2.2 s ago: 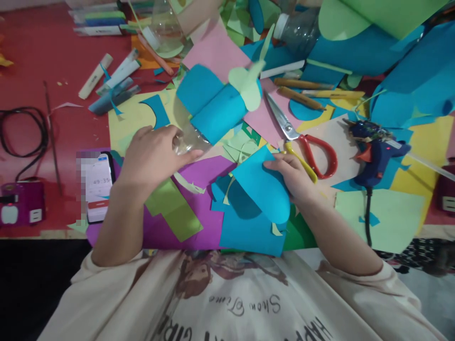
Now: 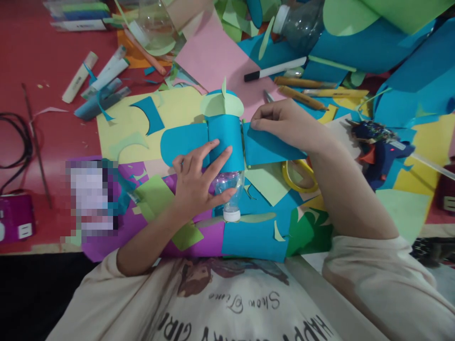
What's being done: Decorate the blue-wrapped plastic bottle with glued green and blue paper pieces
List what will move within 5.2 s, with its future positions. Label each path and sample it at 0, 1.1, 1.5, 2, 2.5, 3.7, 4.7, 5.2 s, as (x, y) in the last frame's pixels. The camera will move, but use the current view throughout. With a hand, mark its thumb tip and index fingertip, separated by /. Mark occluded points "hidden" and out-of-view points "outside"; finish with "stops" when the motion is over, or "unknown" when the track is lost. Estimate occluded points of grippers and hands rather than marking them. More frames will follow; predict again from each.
rounded blue paper wing: (274, 146) (271, 147) (271, 146) (269, 148) (270, 148) (283, 138) (278, 142) (279, 142)
right hand: (249, 127)/(256, 133) (246, 127)/(255, 135) (247, 126)/(256, 135) (241, 131)/(258, 139) (241, 133)/(250, 139) (247, 154)/(259, 166) (246, 166)/(249, 164) (246, 164)/(249, 163)

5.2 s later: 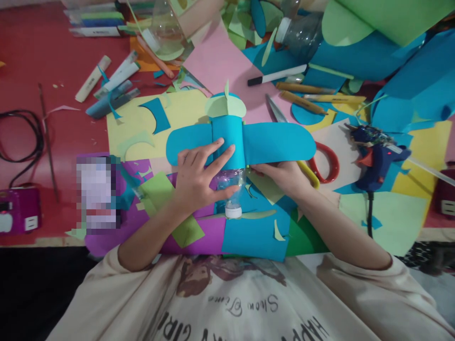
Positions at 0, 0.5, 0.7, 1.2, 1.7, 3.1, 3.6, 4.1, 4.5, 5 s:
blue-wrapped plastic bottle: (230, 151) (214, 125) (214, 123) (200, 86) (198, 91) stops
rounded blue paper wing: (279, 142) (263, 111) (265, 110) (219, 131) (202, 128) stops
light green paper sheet: (268, 187) (268, 187) (268, 187) (268, 187) (271, 177) (238, 182) (251, 173) (219, 177) (218, 175) (211, 173)
thin light green paper offcut: hidden hidden hidden (237, 176) (237, 176) (205, 181) (193, 169) hidden hidden hidden
left hand: (241, 189)/(234, 150) (228, 172)/(212, 127) (228, 171)/(211, 125) (174, 119)/(176, 75) (202, 137)/(214, 119) (209, 165)/(208, 166) (174, 162)/(177, 159) (217, 168)/(227, 166) (219, 169)/(225, 164) (229, 175)/(232, 172)
right hand: (248, 163)/(251, 163) (271, 146)/(266, 144) (267, 149)/(263, 150) (247, 169)/(249, 146) (251, 166)/(250, 143) (261, 172)/(257, 166) (272, 161)/(271, 162) (252, 168)/(246, 158) (252, 182)/(249, 165) (257, 177)/(255, 166)

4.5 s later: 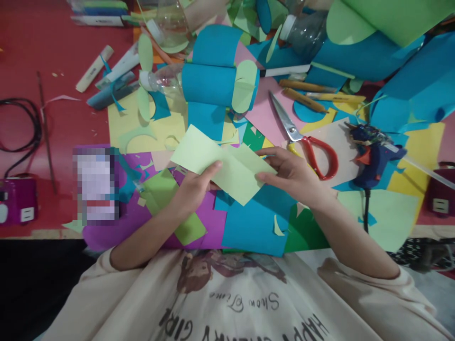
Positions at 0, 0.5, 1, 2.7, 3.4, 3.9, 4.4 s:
light green paper sheet: (223, 165) (216, 163) (205, 153) (203, 149) (205, 152) stops
red and yellow handled scissors: (299, 138) (299, 138) (299, 137) (297, 200) (280, 199) hidden hidden
left hand: (221, 162)/(226, 159) (231, 168)/(234, 166) (221, 157)/(224, 156) (211, 152)/(205, 145) (210, 157)/(200, 139) (214, 158)/(206, 144) (217, 158)/(210, 150)
right hand: (254, 175)/(251, 159) (260, 170)/(257, 161) (296, 169)/(313, 141) (322, 223)/(289, 217) (294, 214)/(273, 215) unknown

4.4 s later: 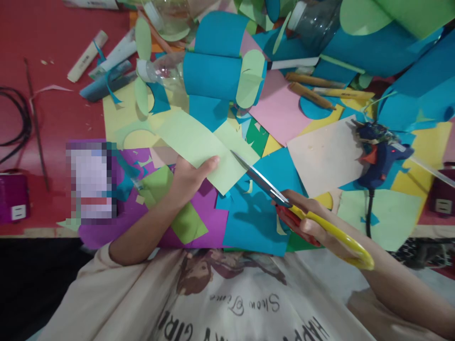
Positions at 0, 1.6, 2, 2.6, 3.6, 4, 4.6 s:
light green paper sheet: (208, 151) (211, 148) (213, 149) (213, 148) (218, 155) stops
red and yellow handled scissors: hidden (274, 195) (272, 192) (271, 191) hidden hidden (265, 191)
left hand: (219, 156)/(212, 147) (227, 160)/(225, 139) (231, 163)/(229, 145) (233, 163)/(231, 145) unknown

